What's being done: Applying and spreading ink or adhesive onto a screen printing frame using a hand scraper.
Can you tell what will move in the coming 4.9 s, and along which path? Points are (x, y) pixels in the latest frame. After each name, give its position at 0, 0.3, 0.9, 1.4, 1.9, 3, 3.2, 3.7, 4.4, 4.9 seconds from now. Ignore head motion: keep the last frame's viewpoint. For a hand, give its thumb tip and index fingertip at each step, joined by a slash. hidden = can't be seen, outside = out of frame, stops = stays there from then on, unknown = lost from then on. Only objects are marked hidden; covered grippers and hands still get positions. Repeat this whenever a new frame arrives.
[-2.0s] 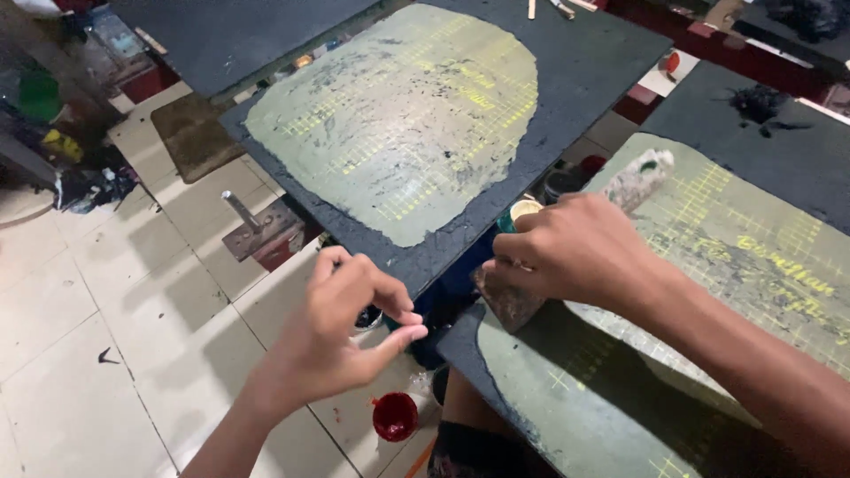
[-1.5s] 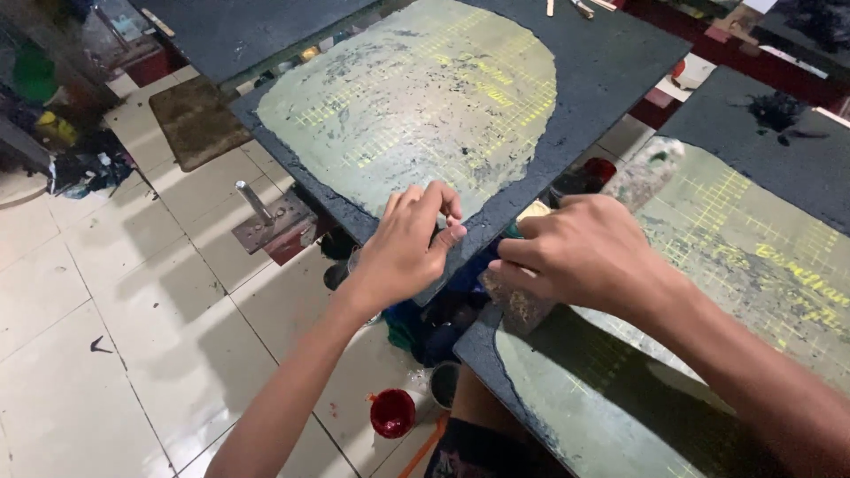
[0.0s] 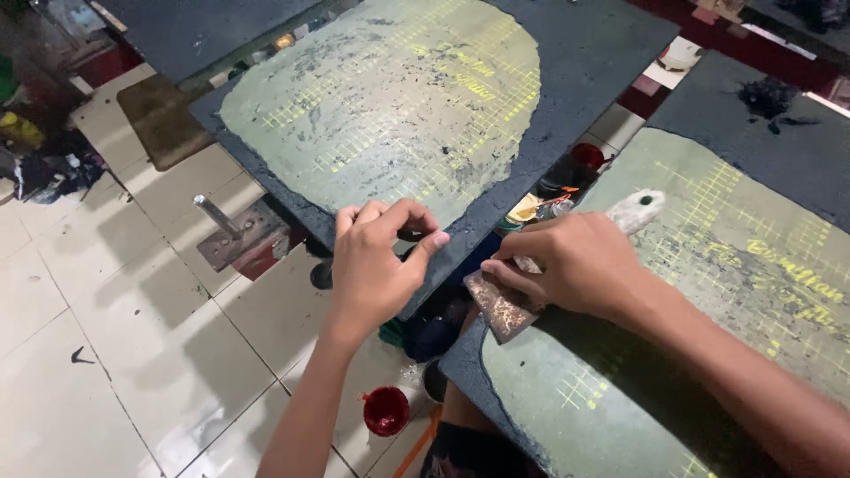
metal scraper with worn white handle: (568, 258) (575, 247) (586, 244) (577, 241) (573, 252) (564, 253) (562, 252) (572, 244) (572, 231) (558, 251)
left hand: (443, 238)/(430, 234) (434, 232)/(435, 223) (441, 243)/(436, 235) (447, 226)/(440, 220) (436, 225)/(427, 237) (431, 224)/(397, 260) (426, 228)/(386, 264) (422, 225)/(386, 264) (424, 220)/(390, 259) (412, 234)/(397, 271)
right hand: (494, 268)/(503, 271) (501, 260)/(505, 257) (499, 264)/(512, 263) (472, 270)/(503, 267) (488, 260)/(508, 267) (481, 260)/(505, 267) (487, 252)/(500, 256) (483, 252)/(524, 262) (471, 251)/(516, 269) (484, 256)/(500, 265)

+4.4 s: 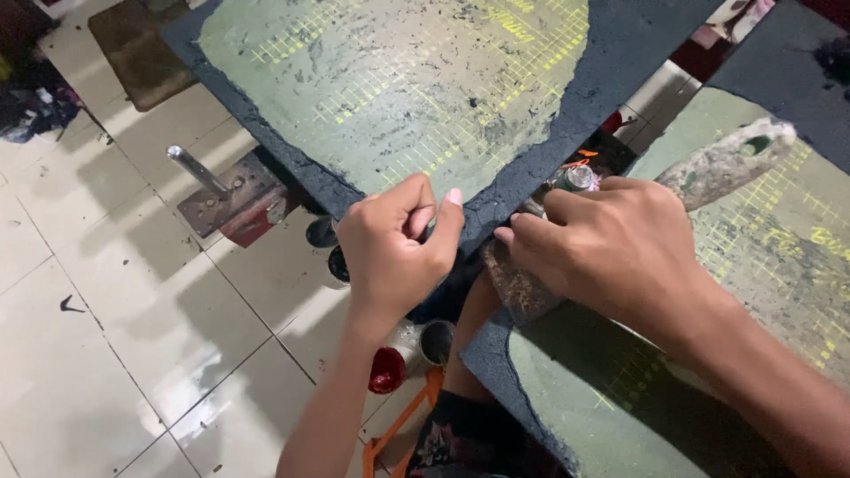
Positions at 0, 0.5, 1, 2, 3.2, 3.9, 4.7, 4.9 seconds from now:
metal scraper with worn white handle: (627, 212) (602, 234) (627, 217) (661, 262) (646, 250) (628, 262) (627, 231) (612, 231)
left hand: (450, 191)/(408, 238) (432, 206)/(415, 250) (430, 204)/(415, 251) (431, 201)/(401, 248) (475, 328)/(489, 333) (469, 332)/(492, 326) (478, 333)/(466, 370) (476, 336)/(474, 353)
right hand: (500, 229)/(552, 252) (514, 235)/(530, 246) (532, 223)/(546, 229) (537, 365)/(563, 264) (508, 287)/(579, 287) (502, 288)/(578, 295) (503, 270)/(577, 273) (493, 283)/(564, 266)

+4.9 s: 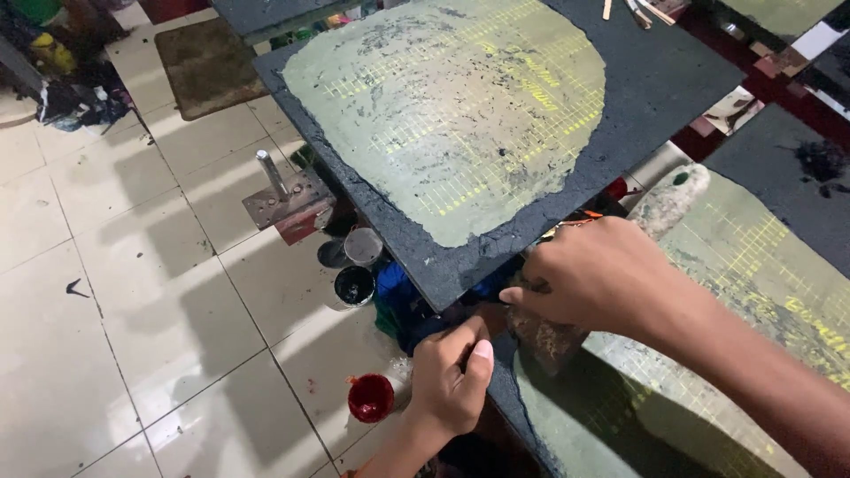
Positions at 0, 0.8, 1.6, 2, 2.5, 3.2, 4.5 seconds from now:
metal scraper with worn white handle: (608, 266) (657, 314) (662, 309) (630, 281) (623, 276) (599, 307) (618, 288)
left hand: (483, 342)/(478, 361) (516, 308)/(494, 333) (495, 319)/(490, 336) (488, 322)/(493, 332) (483, 358)/(476, 325) (488, 358)/(473, 322) (497, 362)/(487, 347)
right hand: (502, 299)/(565, 292) (566, 287)/(631, 321) (552, 301)/(589, 298) (510, 301)/(555, 298) (505, 301)/(545, 304) (509, 305)/(548, 309) (508, 302)/(557, 318)

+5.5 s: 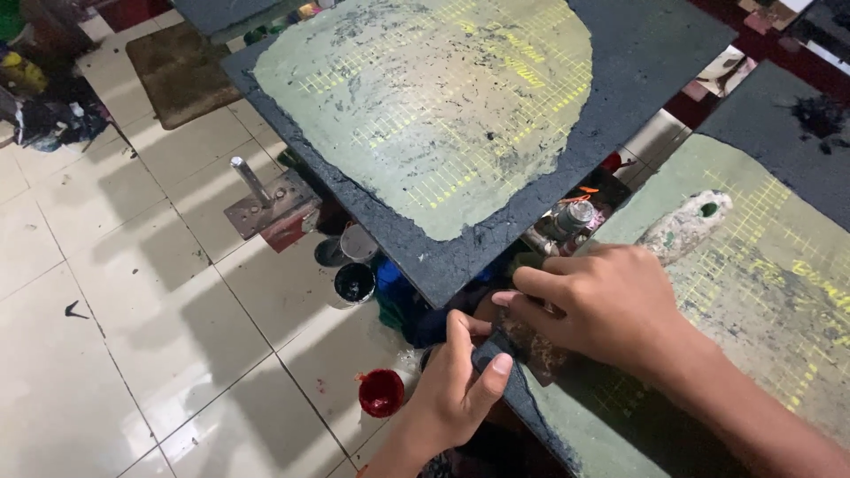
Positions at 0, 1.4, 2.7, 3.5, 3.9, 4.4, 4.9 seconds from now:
metal scraper with worn white handle: (614, 276) (616, 270) (623, 258) (647, 267) (648, 269) (619, 268) (610, 272)
left hand: (505, 354)/(488, 339) (501, 360)/(490, 343) (475, 349)/(484, 323) (485, 326)/(491, 341) (497, 328)/(512, 330) (484, 312)/(502, 316) (508, 395)/(495, 354)
right hand: (503, 295)/(547, 307) (500, 278)/(549, 294) (530, 241)/(556, 256) (534, 270)/(568, 269) (539, 271)/(583, 276) (512, 300)/(539, 276) (501, 299)/(540, 296)

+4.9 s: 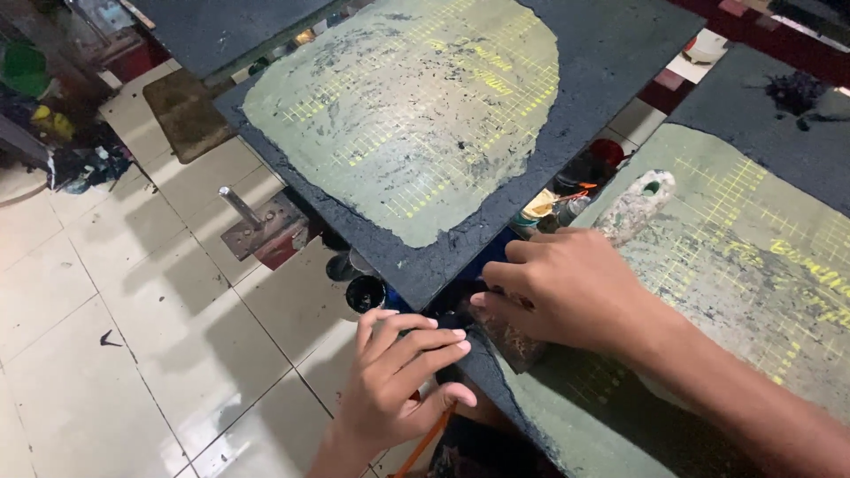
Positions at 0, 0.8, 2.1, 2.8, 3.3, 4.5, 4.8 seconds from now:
metal scraper with worn white handle: (574, 266) (576, 262) (599, 281) (582, 299) (600, 280) (577, 247) (551, 232)
left hand: (478, 389)/(467, 351) (465, 349)/(467, 363) (469, 378)/(474, 326) (472, 363)/(468, 322) stops
right hand: (473, 299)/(512, 293) (464, 296)/(512, 301) (485, 311)/(533, 313) (484, 309)/(527, 314) (488, 292)/(538, 303) (491, 290)/(541, 271) (483, 292)/(524, 274)

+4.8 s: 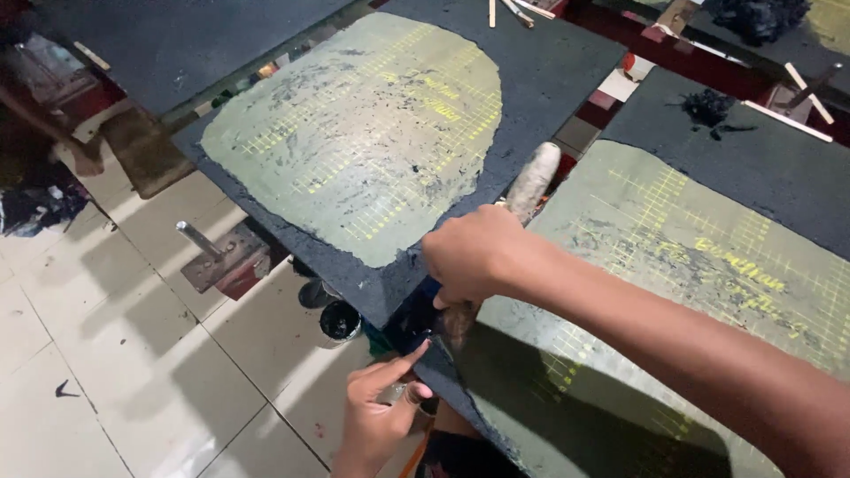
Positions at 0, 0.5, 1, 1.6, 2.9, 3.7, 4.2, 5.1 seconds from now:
metal scraper with worn white handle: (497, 244) (492, 254) (505, 255) (539, 275) (528, 294) (585, 299) (599, 334) (558, 298)
left hand: (433, 379)/(429, 341) (425, 372)/(430, 339) (432, 376)/(430, 337) (422, 387)/(429, 336) (434, 384)/(430, 341) (425, 384)/(438, 343) (459, 395)/(451, 369) (454, 393)/(441, 374)
right hand: (439, 306)/(476, 286) (428, 318)/(466, 298) (435, 305)/(472, 296) (433, 301)/(484, 304) (423, 309)/(473, 325) (488, 354)/(508, 340) (514, 435)/(503, 346) (489, 383)/(460, 322)

